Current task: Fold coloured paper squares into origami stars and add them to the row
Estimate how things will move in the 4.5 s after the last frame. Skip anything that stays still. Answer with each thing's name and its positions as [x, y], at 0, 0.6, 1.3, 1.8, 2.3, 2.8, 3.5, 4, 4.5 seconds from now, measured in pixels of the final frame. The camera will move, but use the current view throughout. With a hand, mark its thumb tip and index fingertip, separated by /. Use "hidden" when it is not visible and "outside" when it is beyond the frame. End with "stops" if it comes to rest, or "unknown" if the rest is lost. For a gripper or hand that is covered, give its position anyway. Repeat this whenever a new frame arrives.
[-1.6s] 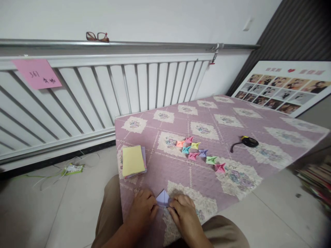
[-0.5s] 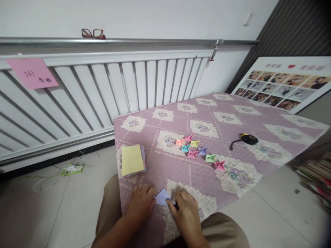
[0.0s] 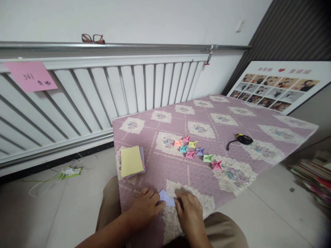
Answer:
lavender folded origami paper: [165, 198] [162, 198] [160, 198] [160, 197] [161, 196] [161, 204] [161, 225] [164, 196] [161, 197]
left hand: [159, 208]/[165, 203] [153, 210]/[156, 204] [153, 204]/[151, 201] [154, 203]/[153, 202] [154, 199]/[154, 200] [158, 200]/[158, 184] [165, 213]/[161, 217] [173, 227]/[172, 209] [170, 201]/[170, 206]
right hand: [177, 198]/[176, 196] [170, 212]/[162, 204] [166, 204]/[164, 204] [165, 202]/[165, 205] [165, 202]/[164, 204] [165, 200]/[167, 209] [165, 203]/[166, 208] [175, 196]/[176, 199] [174, 199]/[172, 204]

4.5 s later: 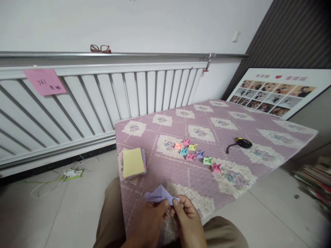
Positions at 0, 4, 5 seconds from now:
left hand: [170, 199]/[170, 205] [171, 206]/[169, 208] [172, 207]/[167, 209]
right hand: [174, 197]/[172, 202] [171, 205]/[172, 216] [171, 204]/[175, 215]

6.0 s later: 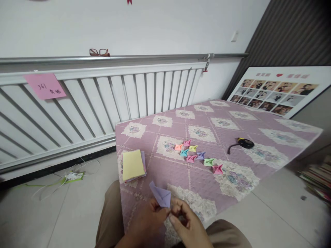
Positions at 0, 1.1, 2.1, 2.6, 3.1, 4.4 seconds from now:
lavender folded origami paper: [162, 196] [171, 209] [172, 218] [169, 226] [171, 217] [160, 195]
left hand: [172, 211]/[173, 212] [169, 214]/[166, 220] [171, 209]/[168, 214] [168, 215]/[167, 221] [164, 209]/[166, 195] [168, 197]/[167, 203]
right hand: [170, 212]/[169, 206] [170, 205]/[173, 215] [172, 201]/[173, 213] [170, 204]/[171, 208] [179, 199]/[179, 202] [175, 201]/[175, 202]

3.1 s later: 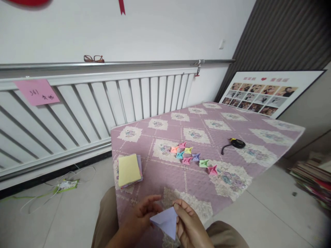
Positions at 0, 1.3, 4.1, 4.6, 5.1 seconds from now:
lavender folded origami paper: [167, 221] [156, 200] [156, 203] [156, 205] [156, 202]
left hand: [160, 214]/[162, 199] [163, 201]/[162, 207] unknown
right hand: [174, 202]/[174, 206] [170, 205]/[170, 205] [170, 208]/[169, 219] [168, 209]/[167, 219] [167, 211]/[168, 223]

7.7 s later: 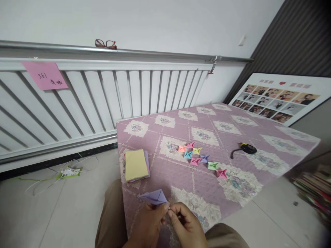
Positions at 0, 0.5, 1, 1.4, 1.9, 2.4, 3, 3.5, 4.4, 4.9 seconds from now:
lavender folded origami paper: [156, 198] [161, 194] [164, 198] [166, 201] [168, 203] stops
left hand: [169, 203]/[166, 209] [163, 197]/[164, 199] unknown
right hand: [168, 208]/[168, 219] [170, 205]/[169, 218] [172, 207]/[174, 215] [172, 211]/[166, 205] [172, 211]/[169, 210] [173, 211]/[172, 214] [173, 211]/[173, 215] stops

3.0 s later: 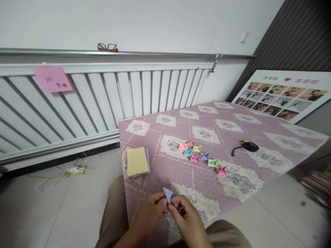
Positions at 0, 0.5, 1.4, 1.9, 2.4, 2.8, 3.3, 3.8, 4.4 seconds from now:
lavender folded origami paper: [168, 196] [168, 195] [168, 195] [168, 195] [169, 196] [169, 197] [169, 197] [172, 200] [173, 202]
right hand: [171, 204]/[171, 208] [171, 204]/[171, 208] [171, 203]/[171, 209] [172, 203]/[172, 209] [172, 202]/[172, 209] [171, 203]/[173, 209] [170, 204]/[174, 211] stops

